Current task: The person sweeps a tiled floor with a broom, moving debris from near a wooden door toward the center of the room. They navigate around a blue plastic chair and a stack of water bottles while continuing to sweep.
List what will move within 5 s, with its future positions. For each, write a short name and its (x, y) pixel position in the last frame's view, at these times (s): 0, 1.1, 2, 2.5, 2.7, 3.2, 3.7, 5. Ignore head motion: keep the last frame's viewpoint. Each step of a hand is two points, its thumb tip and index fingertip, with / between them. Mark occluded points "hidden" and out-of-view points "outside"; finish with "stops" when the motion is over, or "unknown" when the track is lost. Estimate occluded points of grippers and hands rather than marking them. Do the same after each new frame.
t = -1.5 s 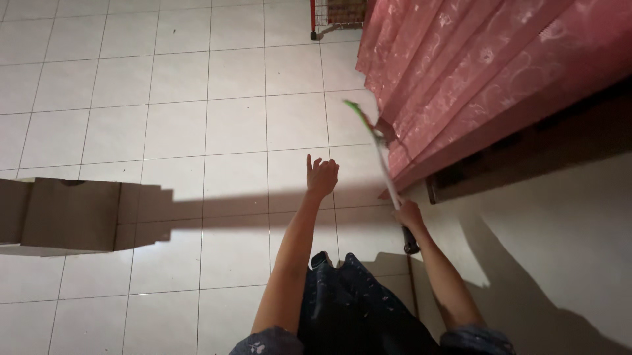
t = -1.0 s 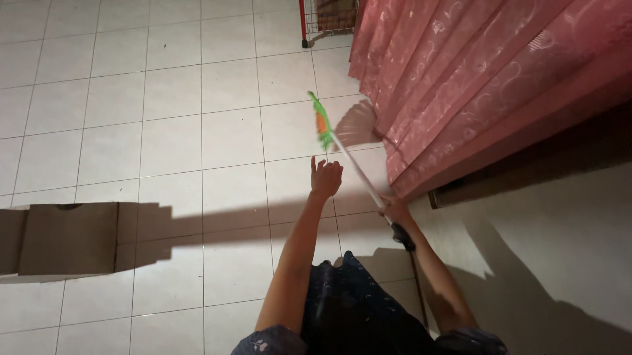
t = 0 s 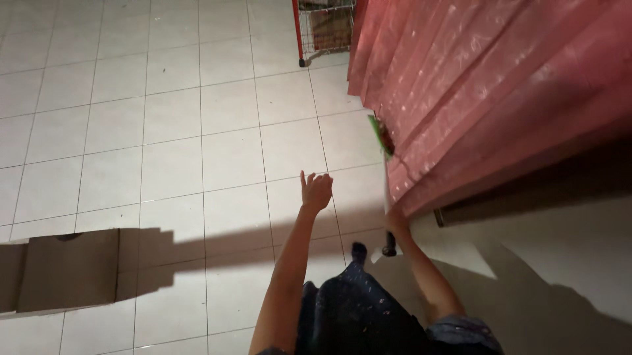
broom with green and orange bristles: (386, 176) (354, 150) (343, 112) (307, 140) (291, 140) (335, 151) (284, 174) (344, 168)
left hand: (331, 180)/(327, 182) (331, 159)/(328, 162) (307, 136)/(303, 140) (297, 140)/(294, 144) (294, 142)/(291, 146) (277, 160)/(275, 164) (274, 168)/(271, 171) (282, 178)/(279, 183)
right hand: (380, 212)/(382, 199) (376, 180)/(372, 175) (360, 150)/(360, 135) (324, 165)/(324, 158) (327, 161)/(321, 155) (341, 179)/(343, 175) (323, 187)/(320, 185) (356, 198)/(357, 194)

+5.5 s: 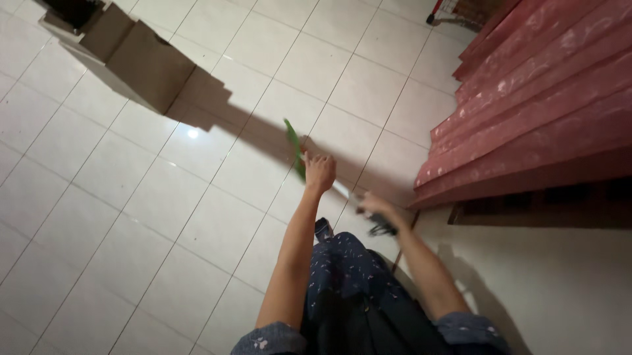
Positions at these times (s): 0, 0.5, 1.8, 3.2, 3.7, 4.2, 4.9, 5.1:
broom with green and orange bristles: (336, 184) (385, 165) (277, 209) (307, 127) (292, 155) (297, 97) (260, 125) (279, 98)
left hand: (332, 161)/(330, 161) (313, 165)/(311, 167) (260, 180)/(258, 181) (259, 149)/(259, 149) (265, 147)/(265, 142) (258, 130)/(255, 132) (244, 112)/(242, 114) (241, 112)/(239, 114)
right hand: (354, 211)/(356, 204) (383, 207)/(386, 203) (299, 226)/(300, 223) (333, 161)/(334, 152) (306, 174)/(306, 167) (323, 132)/(323, 123) (292, 131)/(288, 129) (307, 120)/(303, 110)

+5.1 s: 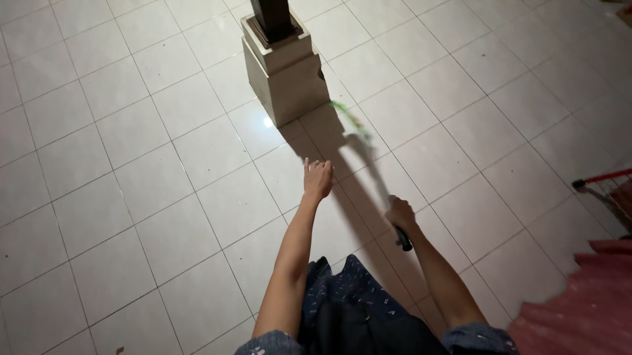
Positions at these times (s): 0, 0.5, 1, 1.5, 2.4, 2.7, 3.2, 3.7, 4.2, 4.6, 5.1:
broom with green and orange bristles: (375, 173) (338, 194) (364, 165) (287, 185) (301, 170) (260, 179) (285, 167) (210, 176) (210, 198) (195, 179) (205, 249)
left hand: (332, 169)/(329, 167) (317, 176)/(314, 174) (303, 174)/(300, 172) (271, 186)/(269, 184) (239, 193)/(238, 191) (233, 178)/(232, 178) (196, 185)/(195, 183) (190, 178)/(188, 175) (163, 196)/(164, 195) (143, 226)/(145, 225) (158, 260)/(159, 257)
right hand: (388, 212)/(390, 198) (347, 222)/(350, 215) (369, 207)/(375, 199) (305, 212)/(305, 204) (297, 203)/(302, 200) (287, 211)/(286, 195) (285, 198)/(291, 192) (239, 201)/(238, 192) (223, 222)/(230, 214) (242, 217)/(244, 204) (220, 274)/(226, 268)

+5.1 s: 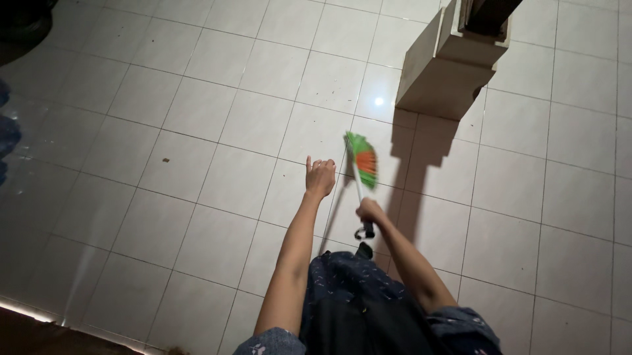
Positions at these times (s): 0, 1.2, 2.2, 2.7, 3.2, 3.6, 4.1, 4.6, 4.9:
broom with green and orange bristles: (358, 184) (331, 163) (274, 188) (189, 258) (188, 223) (127, 227) (162, 272) (99, 223) (95, 278)
left hand: (334, 167)/(332, 166) (304, 176)/(301, 175) (233, 216)/(235, 216) (182, 238)/(184, 238) (121, 266)/(127, 265) (84, 268)/(92, 267) (100, 277)/(105, 277) (65, 295)/(69, 292) (55, 297)/(61, 294)
right hand: (357, 210)/(362, 210) (354, 205)/(363, 202) (304, 210)/(298, 201) (235, 259)/(242, 257) (223, 235)/(223, 228) (171, 249)/(176, 245) (198, 269)/(204, 265) (147, 246)/(151, 237) (132, 283)/(141, 277)

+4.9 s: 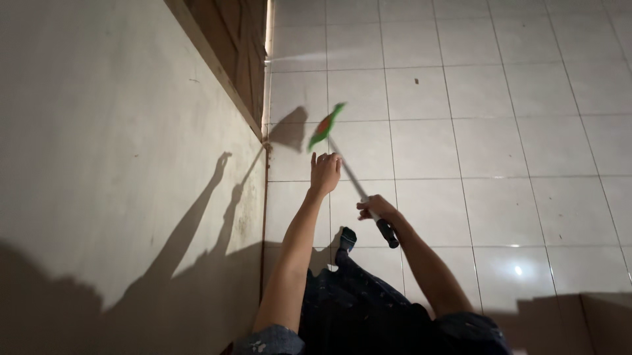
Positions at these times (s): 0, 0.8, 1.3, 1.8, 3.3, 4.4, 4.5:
broom with green and orange bristles: (349, 173) (423, 150) (309, 169) (406, 181) (305, 203) (292, 205) (305, 196)
left hand: (339, 160)/(339, 160) (343, 142)/(342, 135) (325, 139)/(321, 129) (325, 157)/(322, 147) (305, 175)/(306, 158) (284, 172)/(284, 153) (282, 174)/(282, 157)
right hand: (356, 203)/(358, 205) (410, 188)/(415, 185) (330, 191)/(330, 194) (398, 210)/(403, 207) (326, 232)/(327, 224) (310, 229)/(312, 222) (329, 230)/(332, 224)

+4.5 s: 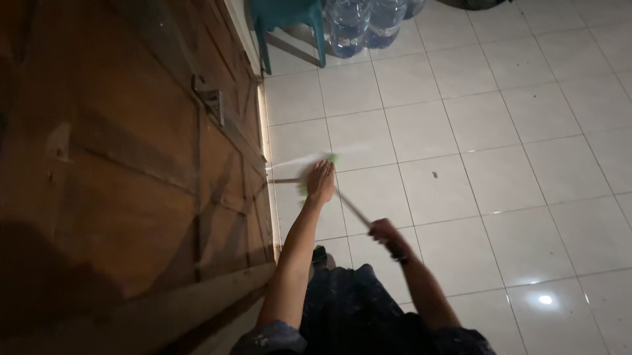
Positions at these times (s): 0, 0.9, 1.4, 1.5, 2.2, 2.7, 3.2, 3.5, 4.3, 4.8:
broom with green and orange bristles: (347, 202) (360, 247) (357, 212) (330, 221) (409, 207) (325, 218) (373, 198) (310, 212) (334, 193) (369, 203)
left hand: (329, 178)/(330, 162) (337, 204)/(341, 186) (332, 195)/(336, 177) (331, 189)/(334, 172) (335, 181)/(340, 165) (322, 181)/(324, 167) (321, 183)/(324, 168) (319, 178)/(322, 163) (318, 174)/(320, 160) (315, 172)/(318, 158)
right hand: (368, 237)/(370, 233) (375, 272)/(378, 266) (367, 247)/(371, 232) (349, 249)/(351, 237) (397, 238)/(404, 232) (342, 240)/(344, 234) (369, 233)/(376, 226) (322, 235)/(324, 226) (341, 222)/(345, 207) (368, 230)/(375, 225)

